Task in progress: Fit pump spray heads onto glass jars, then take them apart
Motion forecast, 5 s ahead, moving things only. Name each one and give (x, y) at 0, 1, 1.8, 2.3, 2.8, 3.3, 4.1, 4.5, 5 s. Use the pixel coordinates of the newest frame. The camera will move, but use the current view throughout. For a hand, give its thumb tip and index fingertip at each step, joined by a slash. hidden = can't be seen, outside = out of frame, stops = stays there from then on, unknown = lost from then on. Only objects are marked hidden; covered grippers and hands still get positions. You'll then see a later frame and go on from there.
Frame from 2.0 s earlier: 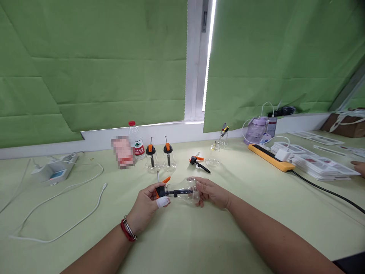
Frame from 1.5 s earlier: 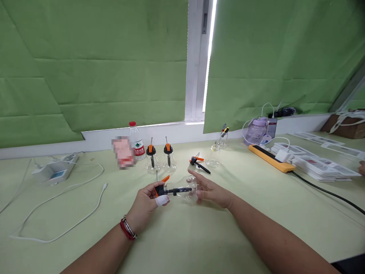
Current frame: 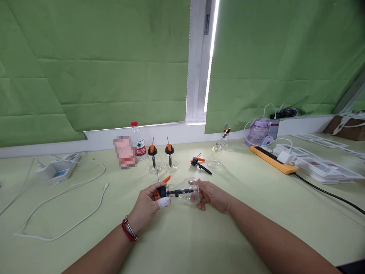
clear glass jar: (188, 191) (187, 190) (188, 191) (189, 192) (189, 193) (188, 190) (188, 194) (188, 194) (189, 201)
left hand: (172, 200)/(168, 185) (171, 199)/(168, 184) (172, 200)/(168, 185) (172, 201)/(169, 186) (172, 202)/(169, 185) (172, 199)/(168, 185) (172, 201)/(169, 187) (172, 201)/(170, 187) (172, 203)/(164, 177)
right hand: (197, 180)/(188, 188) (197, 187)/(189, 178) (198, 194)/(190, 174) (197, 184)/(188, 181) (196, 182)/(189, 185) (196, 195)/(191, 170) (195, 194)/(189, 178) (195, 193)/(188, 180) (192, 219)/(184, 186)

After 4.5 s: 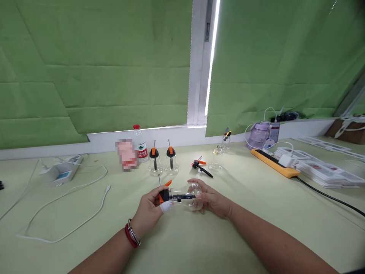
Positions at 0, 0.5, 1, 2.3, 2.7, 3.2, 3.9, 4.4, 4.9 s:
black and orange pump spray head: (165, 196) (172, 194) (189, 176) (185, 149) stops
clear glass jar: (190, 196) (191, 204) (188, 192) (185, 162) stops
black and orange pump spray head: (197, 164) (197, 164) (197, 164) (197, 164) (195, 163) (192, 176) (171, 208) (168, 202) (170, 201)
left hand: (173, 203)/(171, 189) (173, 205)/(165, 179) (178, 218)/(174, 186) (175, 214)/(176, 190) (174, 214)/(177, 190) (174, 213)/(176, 190) (175, 219)/(180, 200) (173, 213)/(175, 193) (172, 209)/(174, 195)
right hand: (196, 195)/(190, 183) (194, 221)/(185, 189) (192, 202)/(188, 185) (189, 169)/(191, 157) (197, 170)/(197, 161) (203, 186)/(198, 176) (197, 191)/(192, 179) (212, 167)/(227, 158) (213, 171)/(222, 161)

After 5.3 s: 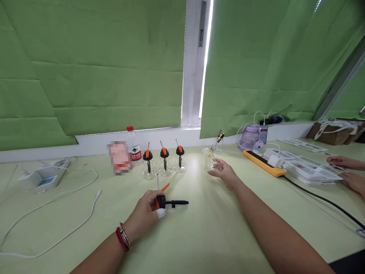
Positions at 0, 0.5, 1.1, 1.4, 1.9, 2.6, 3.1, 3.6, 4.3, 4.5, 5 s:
black and orange pump spray head: (161, 202) (155, 193) (159, 196) (161, 199) (162, 200) (163, 201) (161, 200) (161, 200) (159, 207) stops
clear glass jar: (210, 161) (205, 181) (193, 197) (191, 198) (190, 199) (189, 200) (188, 200) (187, 200) (187, 203) stops
left hand: (164, 211)/(167, 197) (161, 200)/(157, 187) (164, 205)/(162, 190) (167, 208)/(165, 193) (168, 210)/(167, 194) (169, 210)/(166, 194) (167, 209)/(165, 195) (168, 209)/(163, 196) (173, 215)/(171, 198) stops
right hand: (209, 171)/(213, 160) (210, 183)/(204, 175) (199, 201)/(191, 187) (195, 204)/(186, 189) (194, 205)/(185, 189) (193, 205)/(185, 190) (193, 207)/(184, 190) (193, 211)/(183, 189) (193, 218)/(182, 191) (192, 219)/(182, 190) (192, 222)/(181, 191)

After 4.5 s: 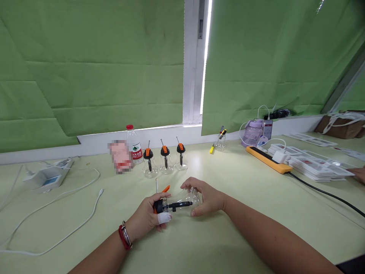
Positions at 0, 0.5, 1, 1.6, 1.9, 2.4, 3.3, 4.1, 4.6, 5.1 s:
black and orange pump spray head: (159, 206) (159, 205) (159, 208) (161, 212) (162, 216) (157, 203) (156, 205) (156, 203) (154, 201) (152, 200)
clear glass jar: (188, 202) (187, 203) (188, 205) (191, 212) (192, 213) (184, 200) (185, 202) (183, 201) stops
left hand: (173, 216)/(172, 196) (173, 215)/(171, 196) (173, 218)/(171, 197) (175, 226)/(174, 201) (174, 229)/(175, 201) (171, 213)/(169, 195) (170, 215)/(170, 195) (169, 211)/(169, 194) (166, 205)/(166, 189) (165, 206)/(165, 190)
right hand: (193, 218)/(182, 189) (193, 222)/(182, 190) (194, 221)/(183, 193) (192, 210)/(185, 202) (190, 196)/(185, 204) (190, 188)/(182, 176) (186, 216)/(184, 183) (187, 205)/(181, 188) (188, 219)/(182, 185) (186, 219)/(181, 191)

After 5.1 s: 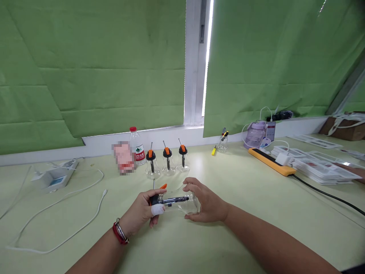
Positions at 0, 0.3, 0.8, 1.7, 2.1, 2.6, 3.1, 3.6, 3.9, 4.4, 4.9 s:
black and orange pump spray head: (155, 200) (155, 201) (156, 203) (157, 206) (158, 207) (155, 202) (157, 205) (154, 202) (157, 205) (155, 203) (156, 201)
left hand: (168, 207)/(167, 191) (169, 209)/(168, 192) (170, 212)/(169, 193) (171, 216)/(170, 197) (172, 220)/(170, 198) (169, 211)/(168, 193) (170, 217)/(168, 196) (169, 210)/(167, 192) (170, 214)/(168, 195) (169, 212)/(168, 193) (169, 211)/(168, 192)
right hand: (188, 220)/(183, 192) (189, 221)/(183, 193) (189, 225)/(184, 193) (189, 215)/(185, 193) (188, 195)/(185, 199) (193, 205)/(184, 181) (193, 184)/(185, 200) (193, 203)/(184, 180) (193, 184)/(183, 194) (192, 194)/(183, 187) (192, 192)/(184, 178)

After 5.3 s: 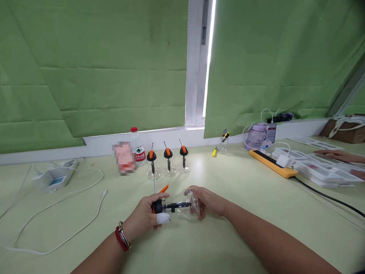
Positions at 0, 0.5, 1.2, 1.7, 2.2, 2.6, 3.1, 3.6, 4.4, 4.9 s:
left hand: (172, 218)/(171, 197) (171, 215)/(169, 195) (170, 213)/(168, 194) (169, 212)/(167, 193) (170, 213)/(168, 194) (169, 213)/(168, 193) (169, 213)/(168, 194) (170, 214)/(169, 194) (169, 214)/(168, 194) (169, 210)/(167, 191)
right hand: (193, 186)/(185, 195) (194, 202)/(185, 188) (193, 206)/(184, 186) (192, 200)/(184, 181) (192, 191)/(183, 192) (194, 210)/(184, 185) (192, 193)/(183, 191) (192, 197)/(184, 192) (192, 200)/(184, 191) (194, 209)/(185, 181)

